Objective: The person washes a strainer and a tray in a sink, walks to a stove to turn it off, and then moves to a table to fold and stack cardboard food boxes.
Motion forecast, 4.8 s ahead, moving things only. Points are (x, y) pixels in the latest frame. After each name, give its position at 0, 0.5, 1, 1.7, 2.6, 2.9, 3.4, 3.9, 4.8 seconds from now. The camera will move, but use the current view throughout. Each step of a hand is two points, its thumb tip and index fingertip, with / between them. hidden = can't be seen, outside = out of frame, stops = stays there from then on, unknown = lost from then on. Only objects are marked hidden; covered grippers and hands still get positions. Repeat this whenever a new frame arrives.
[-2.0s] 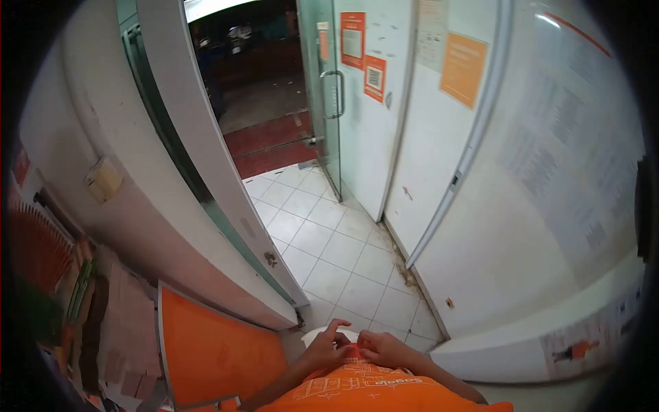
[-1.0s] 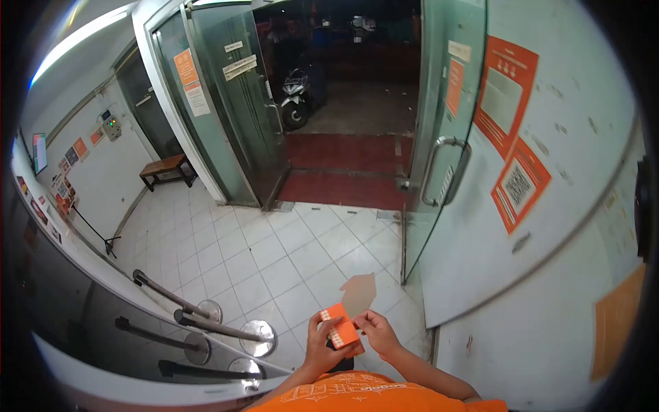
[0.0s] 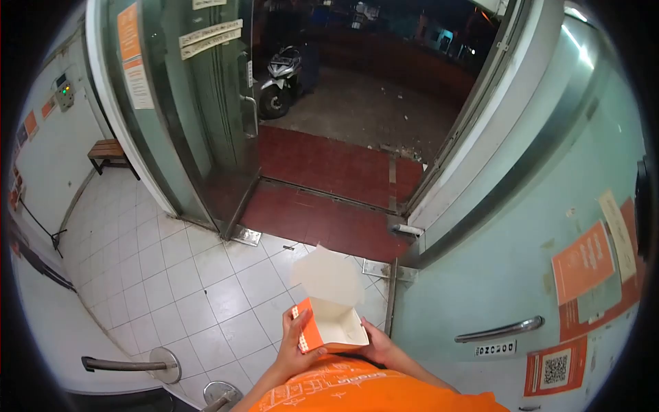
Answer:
orange, yellow and green cardboard food box: (329, 322) (311, 195) (308, 142) (301, 132) (313, 124) (320, 132) (322, 186) (308, 371) hidden
left hand: (329, 349)/(309, 308) (289, 210)/(283, 197) (285, 140)/(288, 136) (287, 127)/(289, 128) (298, 125)/(299, 125) (308, 129)/(305, 124) (318, 191)/(313, 184) (326, 399)/(312, 399) unknown
right hand: (364, 315)/(343, 319) (338, 183)/(333, 189) (331, 144)/(328, 150) (323, 131)/(319, 140) (330, 123)/(331, 128) (345, 139)/(338, 143) (335, 179)/(332, 181) (298, 337)/(289, 337) unknown

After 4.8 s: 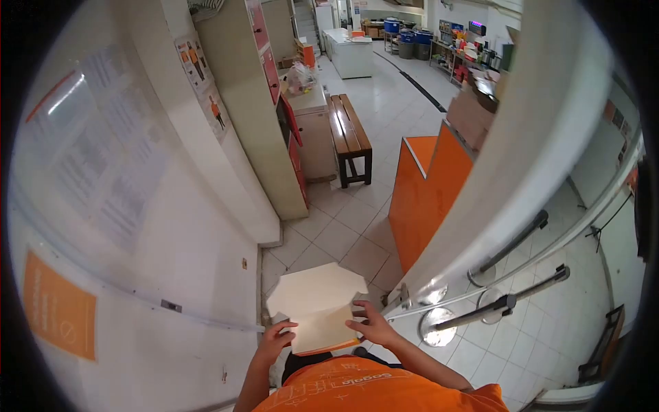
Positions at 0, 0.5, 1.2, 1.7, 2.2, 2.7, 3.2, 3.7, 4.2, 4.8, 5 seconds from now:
orange, yellow and green cardboard food box: (321, 321) (354, 231) (375, 167) (422, 136) (416, 147) (426, 139) (420, 109) (397, 93) (392, 87) (313, 45) (289, 49)
left hand: (294, 333)/(296, 324) (266, 198)/(272, 199) (311, 96)/(318, 92) (336, 99)/(337, 100) (366, 80)/(367, 79) (395, 80)/(396, 81) (382, 81)/(382, 81) (360, 67)/(359, 68) (352, 56)/(350, 58) (313, 44)/(309, 46) (307, 47)/(303, 47)
right hand: (347, 320)/(355, 302) (359, 226)/(369, 227) (379, 155)/(387, 158) (419, 133)/(422, 135) (422, 133)/(425, 134) (434, 126)/(437, 127) (427, 91)/(426, 92) (396, 81)/(397, 84) (387, 85)/(387, 86) (312, 42)/(310, 42) (296, 46)/(291, 46)

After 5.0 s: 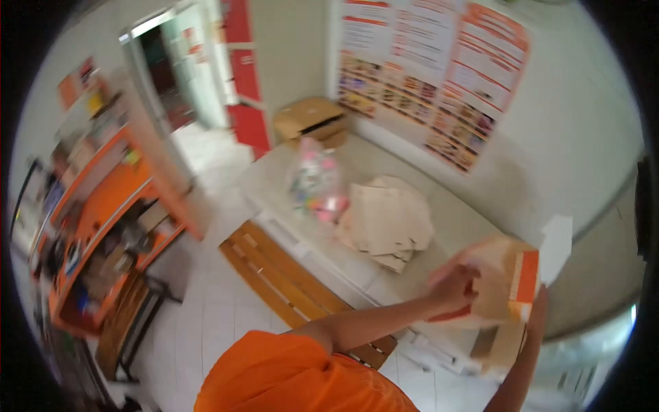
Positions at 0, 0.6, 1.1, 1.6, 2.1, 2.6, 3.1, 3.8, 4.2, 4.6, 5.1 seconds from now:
orange, yellow and green cardboard food box: (532, 273) (516, 260) (490, 281) (487, 285) (492, 285) (482, 276) (482, 276) (482, 276) (482, 276) hidden hidden
orange, yellow and green cardboard food box: (387, 218) (387, 218) (387, 218) (387, 218) (382, 215) (393, 224) (420, 174) (191, 388) (149, 378) (142, 310) (132, 224)
left hand: (472, 290)/(476, 273) (469, 291)/(473, 276) (472, 295)/(478, 274) (467, 303)/(480, 297) (390, 251)/(387, 233) (399, 237)/(393, 232) (402, 196)/(397, 184) (209, 387)/(215, 385) (162, 379)/(163, 375) (145, 312)/(150, 310) (132, 232)/(128, 227)
right hand: (531, 292)/(540, 282) (522, 285)/(531, 273) (518, 285)/(523, 279) (518, 285)/(521, 277) (524, 284)/(529, 283) (497, 353)/(502, 346) (461, 376)/(465, 369) (220, 401)/(209, 384) (172, 382)/(156, 370) (154, 301)/(145, 285) (134, 224)/(135, 222)

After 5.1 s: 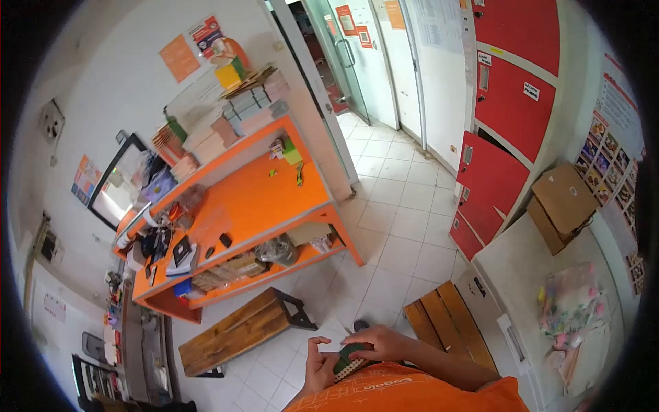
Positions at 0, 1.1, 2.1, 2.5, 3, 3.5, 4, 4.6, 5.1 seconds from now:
orange, yellow and green cardboard food box: (352, 358) (342, 113) (367, 77) (354, 66) (362, 60) (371, 59) (375, 55) (376, 76) (358, 98)
left hand: (336, 351)/(326, 339) (327, 137)/(312, 134) (355, 93)/(354, 94) (350, 77)/(349, 77) (356, 72)/(357, 72) (367, 72)/(369, 72) (376, 73)/(375, 74) (380, 105)/(372, 106) (367, 106)/(354, 108)
right hand: (351, 353)/(348, 342) (356, 120)/(356, 117) (372, 92)/(370, 87) (360, 72)/(361, 73) (366, 67)/(365, 65) (375, 70)/(373, 69) (374, 64)/(370, 63) (378, 87)/(374, 89) (358, 119)/(358, 121)

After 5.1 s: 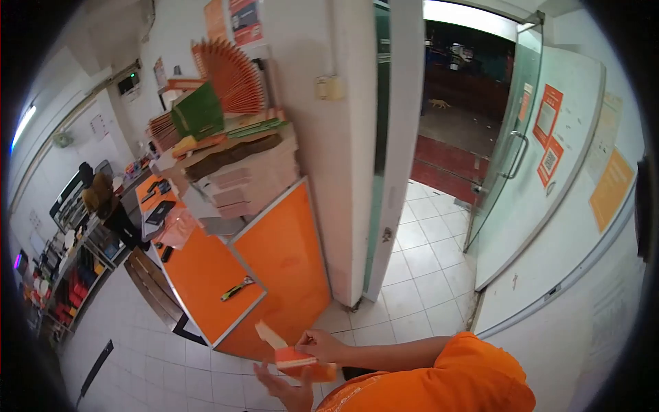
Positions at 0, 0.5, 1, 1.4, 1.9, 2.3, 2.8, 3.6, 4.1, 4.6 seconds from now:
orange, yellow and green cardboard food box: (293, 356) (166, 367) (136, 391) (110, 394) (84, 380) (80, 383) hidden hidden hidden hidden
left hand: (309, 367)/(267, 359) (189, 378)/(165, 371) (142, 390)/(125, 385) (107, 395)/(95, 394) (88, 382)/(79, 380) unknown
right hand: (296, 352)/(301, 350) (178, 364)/(164, 349) (158, 386)/(153, 385) (128, 381)/(130, 379) (89, 369)/(95, 380) (90, 383)/(93, 382) unknown

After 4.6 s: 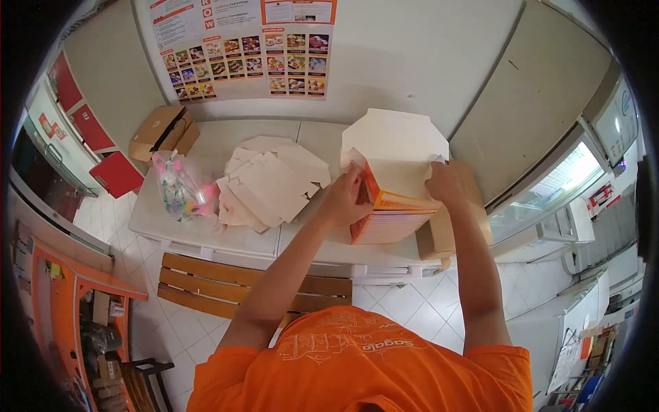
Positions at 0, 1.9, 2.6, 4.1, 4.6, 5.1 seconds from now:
orange, yellow and green cardboard food box: (274, 185) (272, 266) (295, 294) (252, 250) (251, 268) (283, 287)
left hand: (370, 198)/(366, 171) (275, 271)/(274, 265) (270, 300)/(264, 287) (234, 272)/(234, 259) (246, 269)/(251, 265) (280, 295)/(282, 292)
right hand: (430, 178)/(434, 168) (291, 288)/(283, 273) (288, 305)/(278, 287) (275, 293)/(276, 281) (270, 288)/(264, 277) (286, 295)/(278, 271)

